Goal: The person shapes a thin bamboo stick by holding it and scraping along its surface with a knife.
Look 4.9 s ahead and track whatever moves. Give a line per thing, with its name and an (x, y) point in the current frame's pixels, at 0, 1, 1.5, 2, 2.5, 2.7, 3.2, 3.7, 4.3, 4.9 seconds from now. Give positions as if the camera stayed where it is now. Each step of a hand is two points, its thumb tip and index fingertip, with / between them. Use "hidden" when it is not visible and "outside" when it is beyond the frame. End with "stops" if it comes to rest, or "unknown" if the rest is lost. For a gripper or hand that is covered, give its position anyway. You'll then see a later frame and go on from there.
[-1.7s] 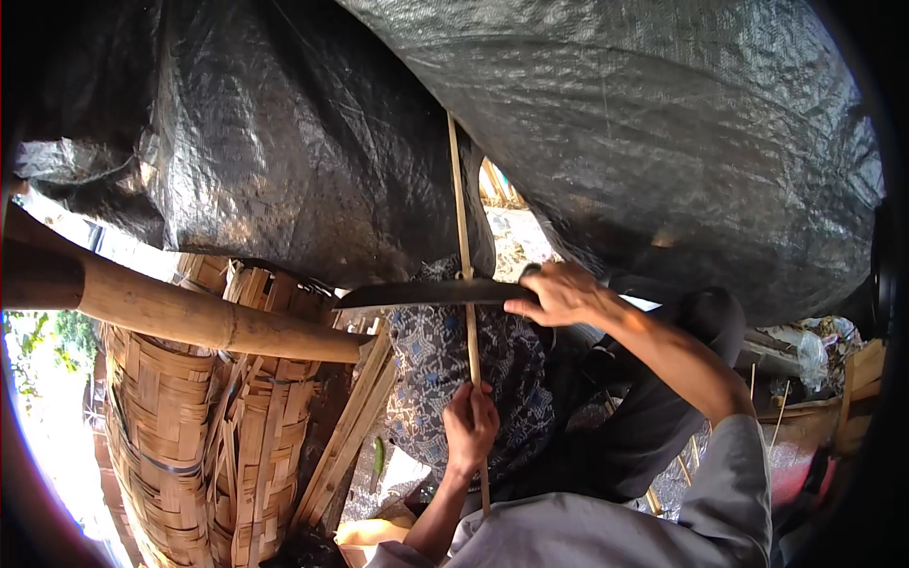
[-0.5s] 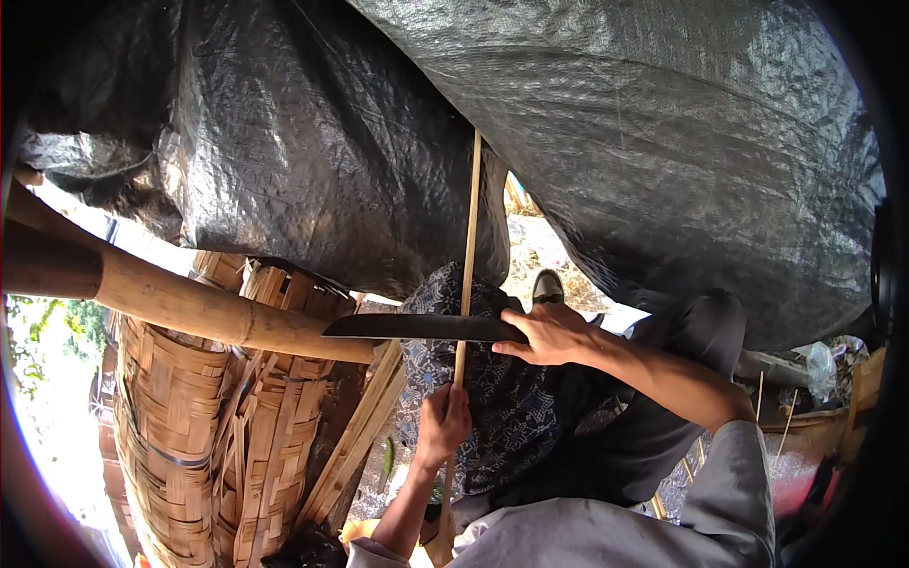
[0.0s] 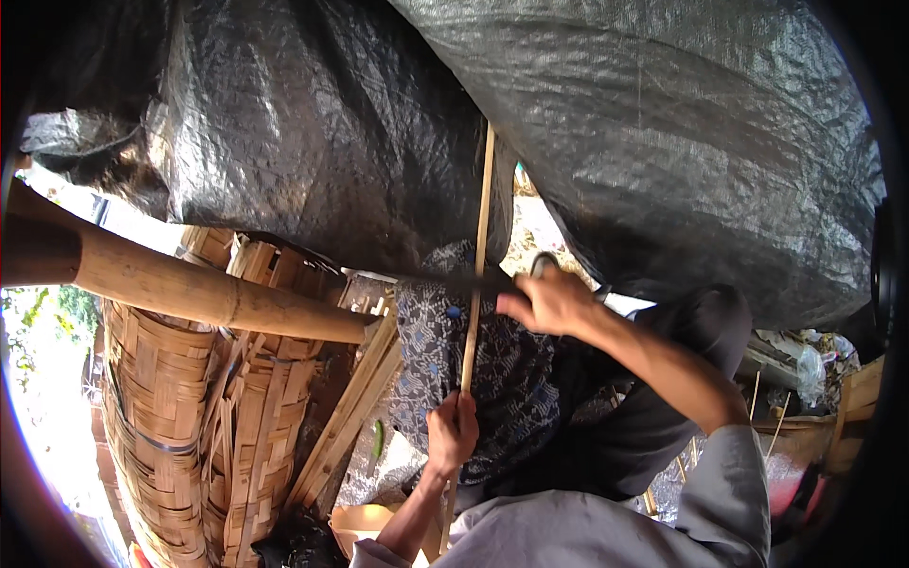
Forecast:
thin bamboo stick: (472, 334) (438, 312) (448, 338) (472, 326) (485, 307) (489, 307) (500, 315) (474, 304) (473, 297) (464, 296)
large dark-bladed knife: (443, 281) (428, 352) (442, 358) (441, 356) (439, 324) (448, 341) (452, 282) (420, 360) (426, 325) (428, 318)
left hand: (465, 395)/(471, 411) (442, 417)/(450, 400) (448, 413)/(460, 383) (469, 373)/(481, 383) (483, 372)/(495, 365) (482, 374)/(493, 369) (491, 380)/(497, 374) (468, 378)/(476, 377) (466, 377)/(474, 375) (465, 372)/(471, 370)
right hand: (505, 310)/(532, 298) (498, 369)/(520, 342) (515, 383)/(535, 355) (512, 374)/(530, 344) (512, 348)/(532, 322) (514, 355)/(535, 326) (522, 316)/(546, 306) (489, 379)/(522, 345) (492, 352)/(527, 326) (498, 352)/(531, 327)

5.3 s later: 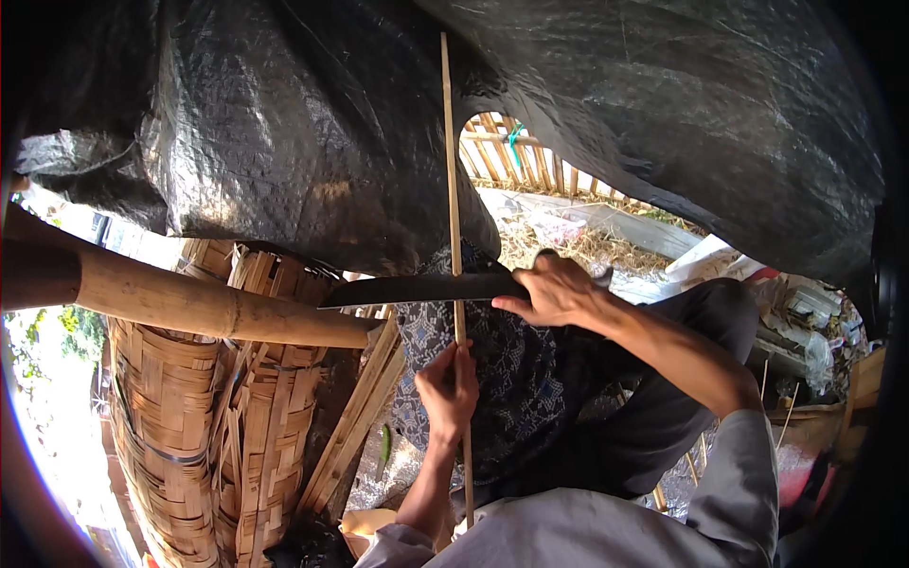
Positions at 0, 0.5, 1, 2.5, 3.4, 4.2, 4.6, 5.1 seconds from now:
thin bamboo stick: (457, 273) (458, 282) (464, 284) (461, 292) (449, 294) (458, 291) (467, 298) (470, 282)
large dark-bladed knife: (429, 288) (436, 359) (441, 266) (438, 273) (429, 334) (429, 317) (460, 210) (427, 304)
left hand: (464, 350)/(467, 346) (459, 361)/(463, 356) (464, 357)/(470, 352) (461, 360)/(471, 368) (453, 347)/(467, 362) (461, 346)/(473, 366) (467, 347)/(481, 366) (473, 346)/(485, 359)
right hand: (495, 313)/(530, 295) (502, 341)/(536, 318) (504, 294)/(540, 280) (506, 307)/(535, 296) (499, 355)/(519, 317) (497, 324)/(526, 302) (503, 267)/(544, 279) (498, 327)/(528, 307)

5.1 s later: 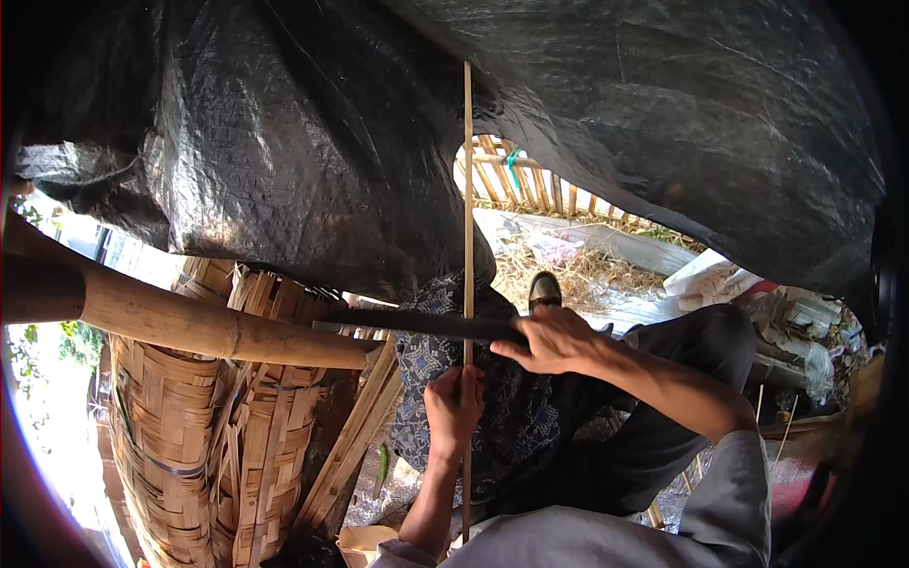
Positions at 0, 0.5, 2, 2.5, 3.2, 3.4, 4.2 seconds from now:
large dark-bladed knife: (426, 324) (438, 277) (429, 368) (425, 374) (442, 303) (432, 353) (428, 387)
right hand: (496, 347)/(525, 327) (502, 322)/(536, 313) (499, 357)/(529, 334) (492, 381)/(525, 349) (513, 338)/(539, 323) (508, 367)/(535, 340) (500, 378)/(532, 348)

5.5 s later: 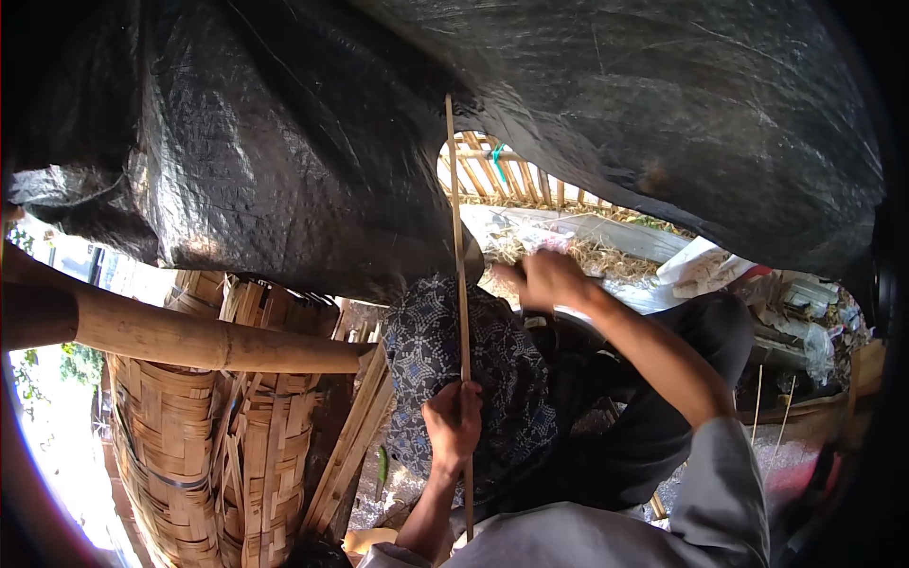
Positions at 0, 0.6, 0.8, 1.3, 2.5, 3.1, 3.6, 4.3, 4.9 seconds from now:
thin bamboo stick: (463, 315) (467, 298) (464, 289) (460, 309) (463, 304) (464, 309) (457, 311) (466, 308) (462, 330)
large dark-bladed knife: (452, 244) (514, 208) (426, 294) (419, 393) (418, 317) (428, 322) (414, 345) (419, 343) (414, 363)
left hand: (471, 387)/(480, 393) (468, 374)/(483, 382) (467, 376)/(479, 385) (459, 427)/(466, 438) (472, 373)/(474, 388) (477, 396)/(471, 375) (473, 403)/(462, 384) (463, 382)/(479, 394) (452, 373)/(471, 383)
right hand: (508, 288)/(542, 285) (536, 249)/(563, 305) (500, 330)/(528, 329) (486, 399)/(508, 361) (483, 341)/(520, 330) (486, 349)/(516, 330) (484, 353)/(516, 338) (488, 356)/(516, 330) (484, 374)/(518, 348)

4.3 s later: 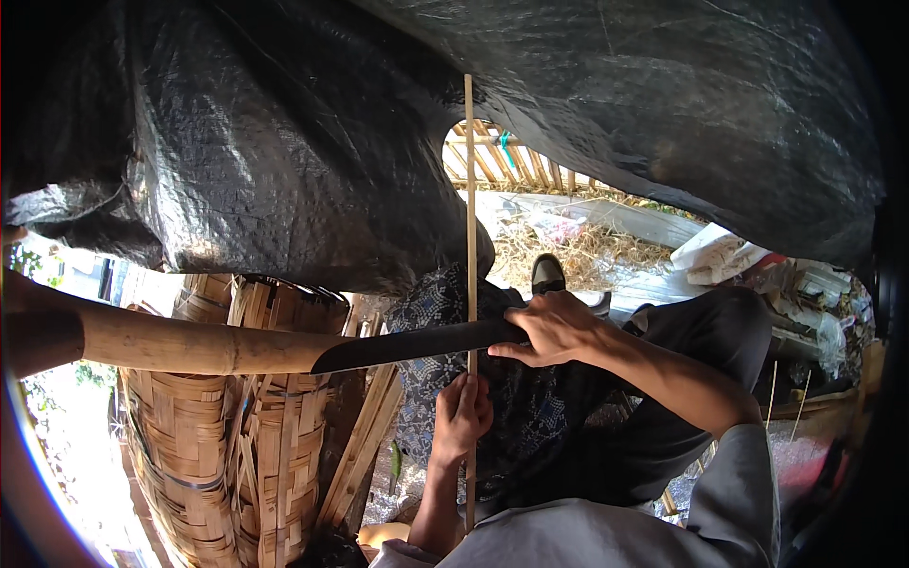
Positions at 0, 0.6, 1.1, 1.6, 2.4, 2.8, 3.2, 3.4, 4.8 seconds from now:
thin bamboo stick: (472, 304) (468, 327) (462, 312) (459, 318) (466, 312) (461, 315) (467, 317) (470, 313) (509, 283)
large dark-bladed knife: (423, 342) (418, 363) (416, 386) (415, 348) (421, 335) (412, 348) (424, 358) (419, 379) (462, 327)
left hand: (469, 381)/(487, 393) (459, 372)/(478, 381) (465, 377)/(477, 379) (460, 367)/(477, 377) (466, 370)/(481, 379) (465, 370)/(479, 380) (470, 372)/(484, 382) (470, 371)/(485, 380) (508, 356)/(524, 358)
right hand: (495, 355)/(523, 325) (491, 373)/(526, 344) (492, 395)/(527, 365) (486, 360)/(521, 332) (490, 359)/(526, 336) (489, 364)/(528, 340) (490, 355)/(528, 329) (492, 365)/(531, 342) (544, 347)/(558, 298)

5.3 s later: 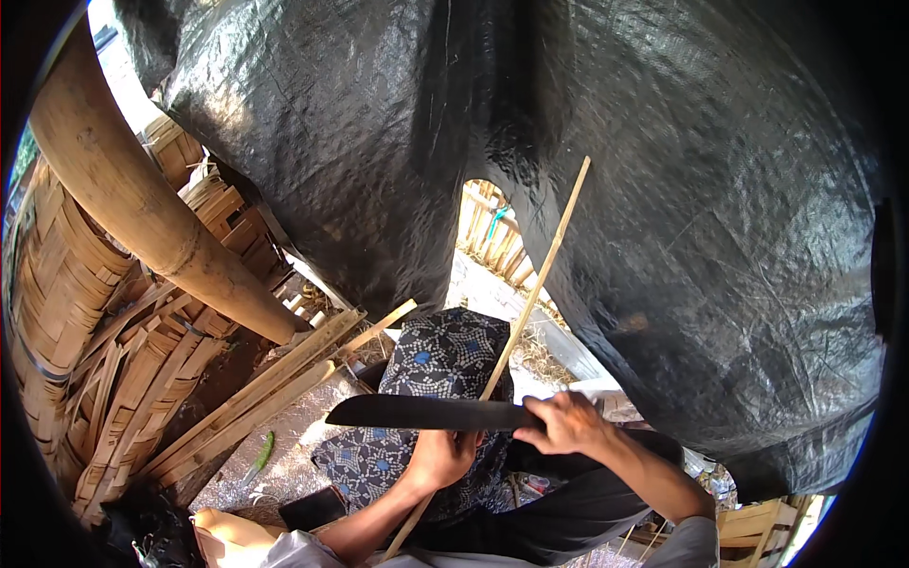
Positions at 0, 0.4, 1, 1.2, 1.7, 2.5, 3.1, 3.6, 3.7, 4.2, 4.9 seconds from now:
thin bamboo stick: (506, 355) (506, 348) (497, 337) (490, 346) (490, 331) (472, 341) (471, 341) (474, 340) (476, 338) (473, 349) (468, 342)
large dark-bladed knife: (438, 413) (431, 406) (433, 385) (497, 267) (433, 354) (412, 351) (404, 354) (400, 381) (407, 385) (473, 269) (441, 316)
left hand: (478, 414)/(484, 416) (481, 408)/(488, 410) (476, 391)/(483, 402) (477, 391)/(486, 400) (473, 382)/(483, 398) (456, 398)/(466, 401) (454, 397)/(459, 402) (453, 397)/(463, 401) (455, 396)/(464, 401) (456, 398)/(463, 411) (457, 392)/(464, 402)
right hand: (516, 430)/(527, 403) (509, 432)/(526, 403) (511, 399)/(531, 384) (539, 335)/(555, 340) (510, 388)/(532, 368) (486, 398)/(505, 377) (481, 388)/(494, 374) (478, 407)/(498, 387) (483, 414)/(504, 389) (519, 326)/(537, 339) (503, 360)/(527, 367)

